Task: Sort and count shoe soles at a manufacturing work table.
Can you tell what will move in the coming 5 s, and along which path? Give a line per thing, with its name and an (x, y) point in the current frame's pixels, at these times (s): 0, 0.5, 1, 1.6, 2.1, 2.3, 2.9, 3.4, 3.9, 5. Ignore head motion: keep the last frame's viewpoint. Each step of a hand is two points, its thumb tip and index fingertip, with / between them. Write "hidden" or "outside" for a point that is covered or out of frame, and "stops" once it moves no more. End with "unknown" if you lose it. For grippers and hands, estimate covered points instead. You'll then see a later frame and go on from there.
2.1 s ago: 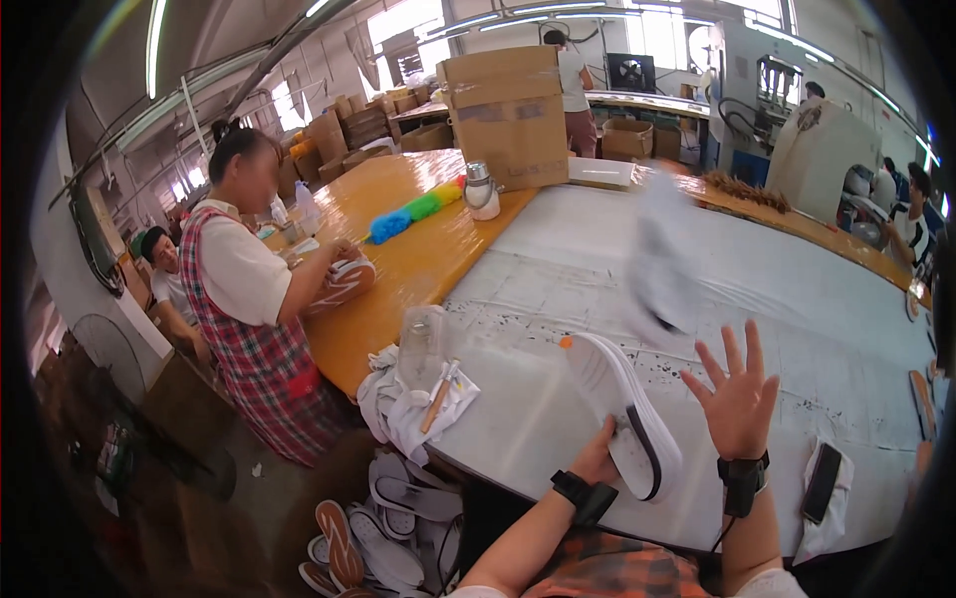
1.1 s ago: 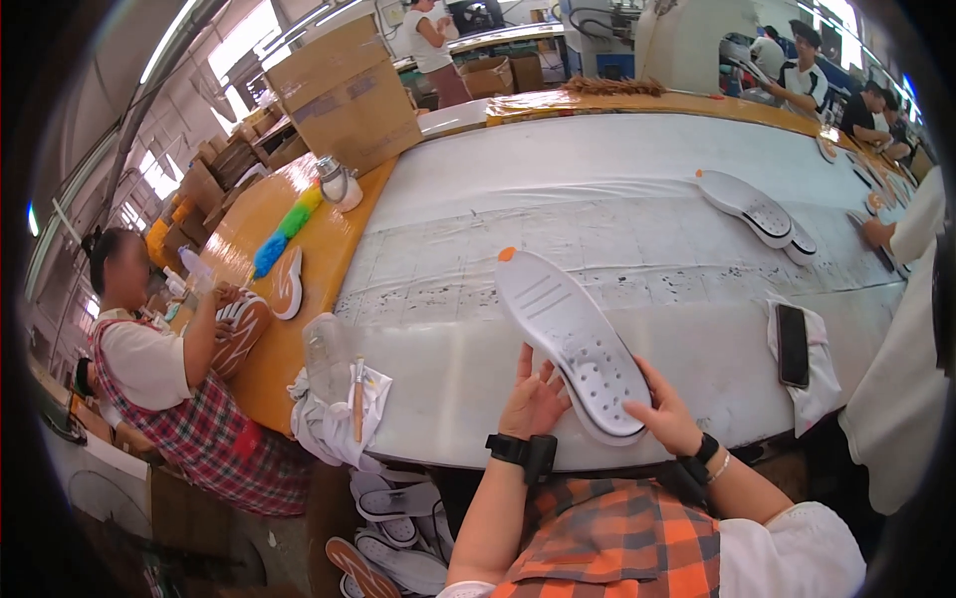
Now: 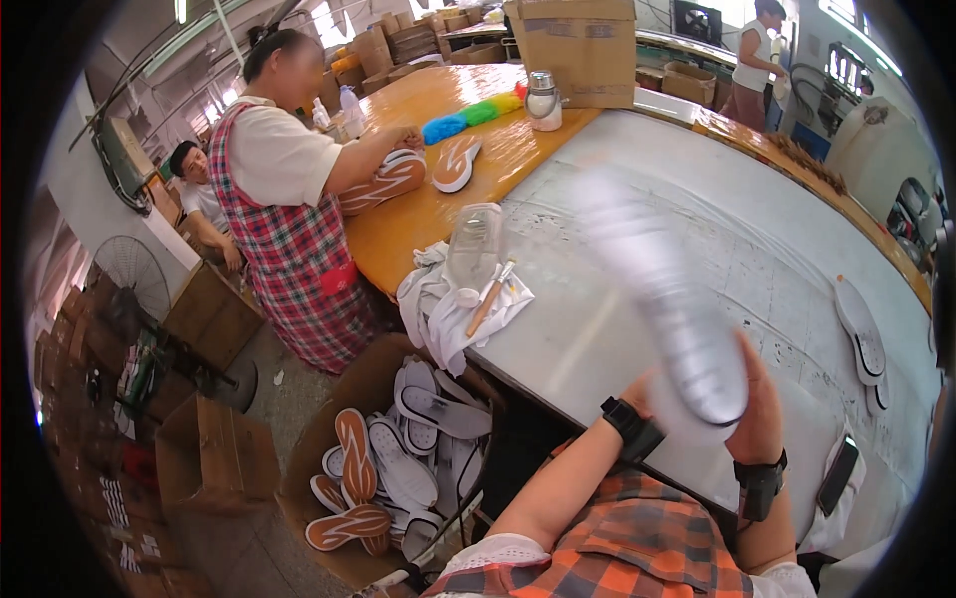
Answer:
pair of white shoe soles: (862, 341) (862, 341) (862, 341) (862, 341) (862, 341) (862, 341) (862, 341) (862, 341) (854, 329) (733, 351)
left hand: (682, 359)/(698, 342) (651, 350)/(663, 341) (644, 348)/(657, 339) (651, 352)/(662, 342) (652, 353)/(663, 347) (654, 352)/(666, 347) (663, 363)/(673, 355) (665, 367)/(678, 359) (663, 365)/(677, 357) (700, 395)/(702, 370)
right hand: (763, 375)/(754, 330) (717, 350)/(707, 350) (697, 346)/(697, 342) (701, 352)/(702, 348) (706, 358)/(707, 353) (708, 358)/(708, 354) (784, 364)/(780, 358) (851, 364)/(862, 368) (850, 385)/(857, 391) (749, 442)/(741, 432)

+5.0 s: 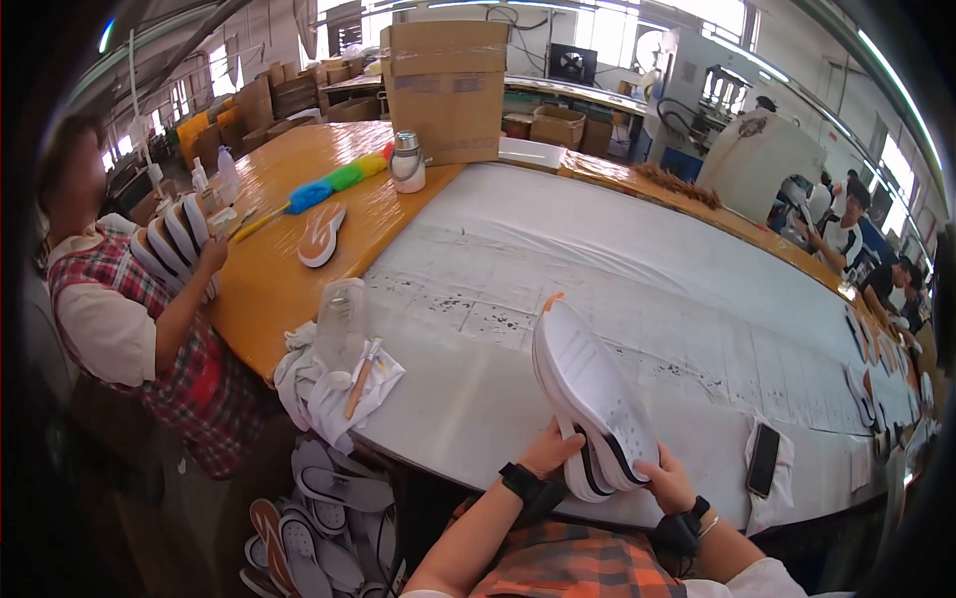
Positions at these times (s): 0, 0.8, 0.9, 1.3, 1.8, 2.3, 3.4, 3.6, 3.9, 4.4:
left hand: (578, 433)/(577, 408) (565, 414)/(565, 378) (564, 414)/(569, 381) (541, 413)/(567, 389) (537, 413)/(561, 413) (567, 430)/(573, 389) (551, 405)/(559, 393) stops
right hand: (641, 462)/(632, 454) (641, 460)/(621, 445) (645, 455)/(618, 437) (618, 481)/(639, 422) (631, 489)/(637, 437) (623, 477)/(639, 428) (581, 428)/(569, 434) (621, 404)/(612, 416) (600, 413)/(603, 414) (600, 413)/(602, 413)

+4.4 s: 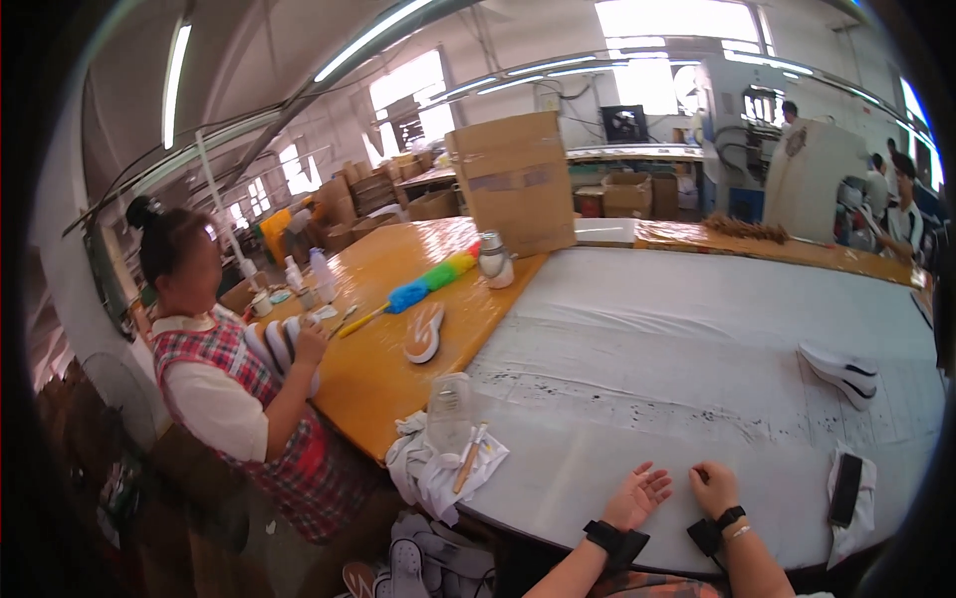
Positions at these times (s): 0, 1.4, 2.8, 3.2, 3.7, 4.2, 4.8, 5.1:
white shoe sole with black stripe: hidden hidden hidden hidden (864, 351) (864, 351) (864, 351) (831, 355)
right hand: (694, 473)/(696, 473) (685, 475)/(685, 472) (687, 474)/(688, 472) (687, 474)/(688, 472) (688, 475)/(688, 473) (821, 424)/(819, 428) (862, 377)/(855, 394) (846, 387)/(844, 391)

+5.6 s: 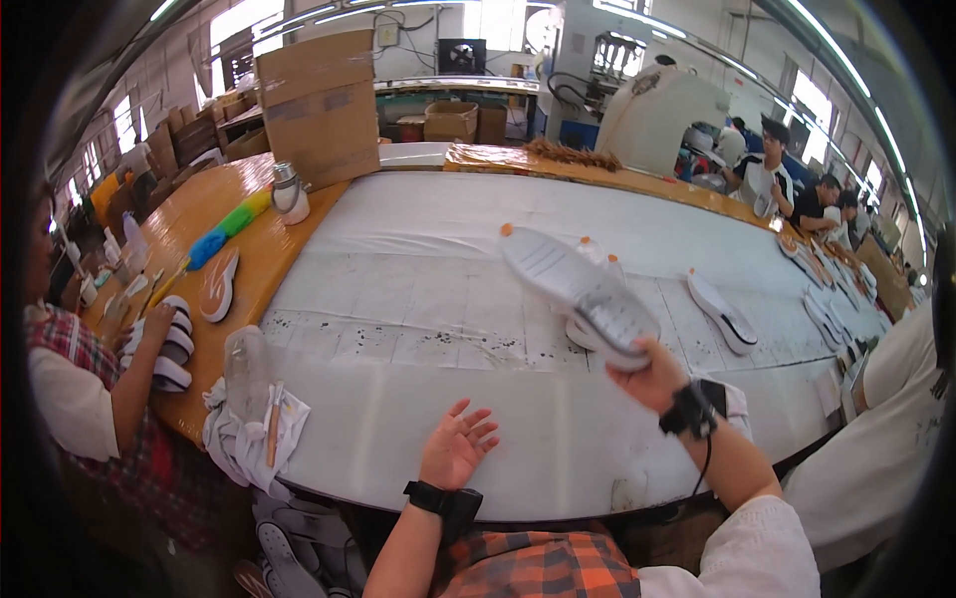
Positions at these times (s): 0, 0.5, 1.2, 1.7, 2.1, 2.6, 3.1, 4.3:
white shoe sole with black stripe: (580, 295) (457, 396) (449, 395) (445, 404) (440, 394) (448, 385) (471, 402) (428, 427)
white shoe sole with black stripe: (636, 285) (636, 285) (636, 285) (636, 285) (636, 285) (533, 335) (526, 366) (472, 412)
white shoe sole with black stripe: (621, 313) (597, 315) (582, 371) (323, 240) (232, 247) stops
left hand: (456, 420)/(467, 401) (447, 409)/(464, 394) (461, 417)/(458, 388) (457, 411)/(460, 390) (457, 410)/(462, 390) (460, 413)/(453, 377) (470, 424)/(462, 380) (444, 406)/(471, 405)
right hand: (635, 343)/(621, 344) (607, 329)/(619, 329) (611, 447)/(589, 433) (373, 341)/(357, 306) (527, 323)/(526, 313) (557, 381)/(546, 370) (563, 421)/(532, 409) (514, 505)/(504, 440)

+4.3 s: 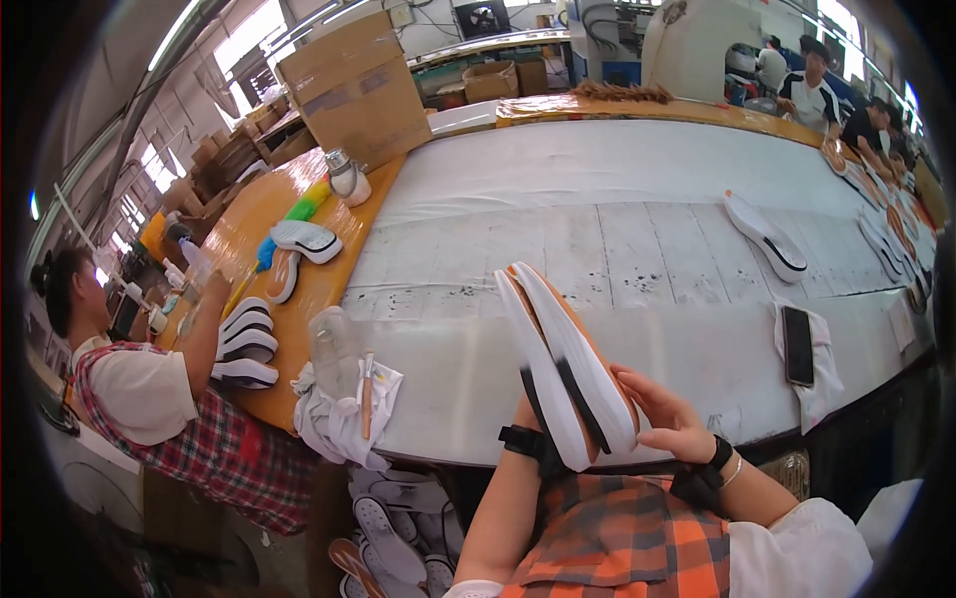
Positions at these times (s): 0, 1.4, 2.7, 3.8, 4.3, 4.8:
white shoe sole with black stripe: (542, 374) (418, 455) hidden hidden hidden hidden
white shoe sole with black stripe: (580, 356) (467, 424) hidden hidden hidden hidden
left hand: (549, 355)/(574, 352) (554, 350)/(570, 341) (531, 362)/(546, 355) (538, 364)/(552, 357) (542, 365)/(556, 356) (547, 372)/(559, 360)
right hand: (638, 444)/(622, 377) (526, 427)/(483, 427) (586, 351)/(583, 343) (598, 352)/(596, 346) (603, 352)/(601, 347) (676, 289)/(668, 286)

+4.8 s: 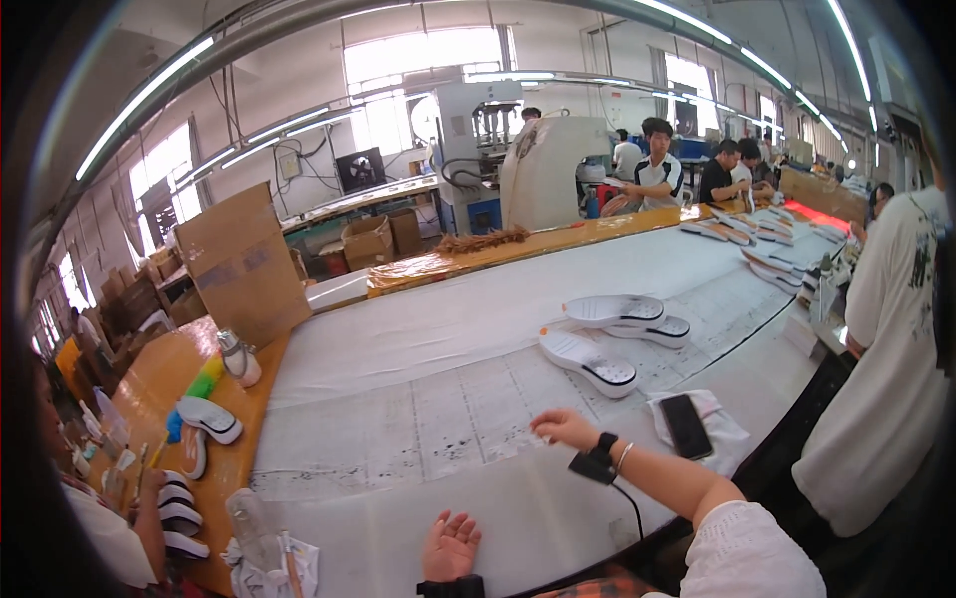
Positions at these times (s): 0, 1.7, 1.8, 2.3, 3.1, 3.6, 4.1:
white shoe sole with black stripe: (587, 362) (587, 362) (587, 362) (587, 362) (551, 383) (532, 474) (556, 485)
pair of white shoe soles: (624, 317) (651, 328) (623, 330) (500, 455) (489, 499) (498, 512) (515, 516)
left hand: (436, 526)/(445, 514) (460, 527)/(474, 511) (462, 531)/(473, 514) (497, 530)/(489, 505) (476, 517)/(495, 500) (493, 525)/(477, 494) (505, 526)/(480, 487)
right hand: (536, 430)/(529, 429) (696, 333)/(698, 329) (657, 338)/(654, 346) (599, 456)/(576, 467) (596, 401)/(577, 415) (610, 505)/(573, 495) (635, 518)/(591, 511)

